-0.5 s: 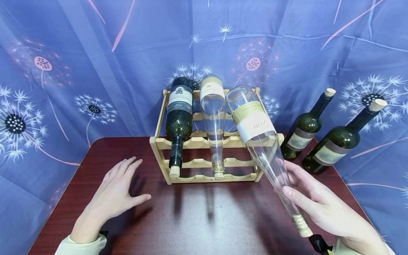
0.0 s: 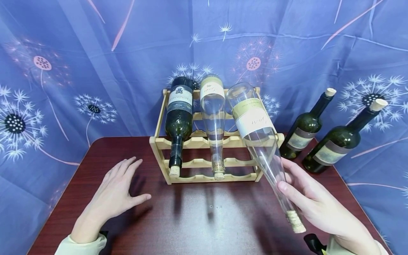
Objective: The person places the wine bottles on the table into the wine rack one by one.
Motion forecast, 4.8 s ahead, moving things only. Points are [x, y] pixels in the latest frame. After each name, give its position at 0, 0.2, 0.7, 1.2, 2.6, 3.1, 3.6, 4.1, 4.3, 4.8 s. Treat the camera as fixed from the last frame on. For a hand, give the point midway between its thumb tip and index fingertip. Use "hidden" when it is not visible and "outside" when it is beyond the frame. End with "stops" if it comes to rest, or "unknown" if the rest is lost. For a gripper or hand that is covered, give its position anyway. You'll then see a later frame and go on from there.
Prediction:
clear wine bottle with cream and gold label: [260, 142] [258, 139] [256, 133] [254, 128] [252, 121] [250, 119] [249, 116] stops
right hand: [280, 171] [277, 168] [271, 163] [267, 155] [266, 147] [266, 144] [263, 142] stops

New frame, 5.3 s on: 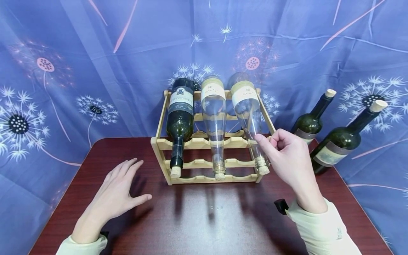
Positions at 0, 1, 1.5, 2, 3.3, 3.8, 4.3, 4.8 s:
right hand: [267, 144] [287, 149] [291, 152] [304, 147] [346, 139] stops

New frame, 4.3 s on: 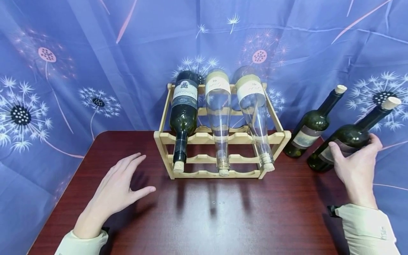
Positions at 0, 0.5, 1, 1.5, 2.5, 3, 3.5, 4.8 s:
dark green wine bottle with landscape label: [345, 142] [345, 142] [345, 143] [344, 146] [336, 151] [329, 154] [318, 160] [286, 176]
right hand: [355, 137] [354, 138] [354, 138] [355, 141] [345, 144] [331, 149] [324, 156] [292, 168]

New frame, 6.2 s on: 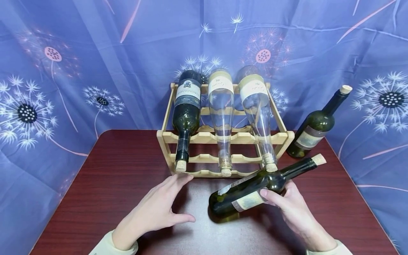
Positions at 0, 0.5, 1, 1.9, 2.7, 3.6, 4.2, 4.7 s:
dark green wine bottle with landscape label: [257, 193] [247, 193] [238, 195] [230, 195] [222, 194] [217, 194] [217, 198] [218, 203]
left hand: [197, 197] [205, 201] [213, 203] [210, 200] [199, 197] [194, 197] [194, 202] [195, 206]
right hand: [264, 187] [253, 189] [245, 191] [241, 192] [244, 195] [252, 203] [251, 196] [246, 199]

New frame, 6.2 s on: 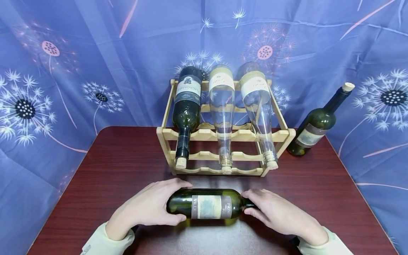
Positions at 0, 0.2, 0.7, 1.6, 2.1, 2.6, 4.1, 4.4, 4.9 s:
dark green wine bottle with landscape label: [219, 204] [219, 204] [221, 201] [222, 195] [221, 189] [218, 182] [203, 183] [200, 181] [195, 174]
left hand: [191, 202] [189, 200] [183, 193] [168, 187] [164, 179] [162, 177] stops
right hand: [244, 204] [245, 205] [248, 204] [246, 203] [245, 201] [243, 204] [217, 221] [212, 221] [202, 211]

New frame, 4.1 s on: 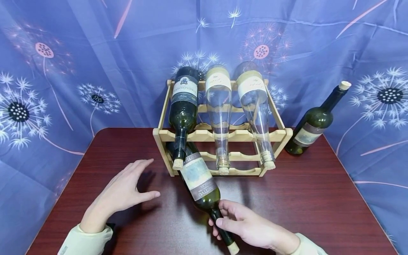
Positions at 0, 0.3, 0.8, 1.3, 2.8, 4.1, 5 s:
dark green wine bottle with landscape label: [201, 184] [198, 182] [192, 175] [188, 168] [185, 150] [187, 141] [187, 139]
right hand: [216, 222] [210, 222] [200, 212] [191, 208] [183, 181] [186, 168] [186, 173]

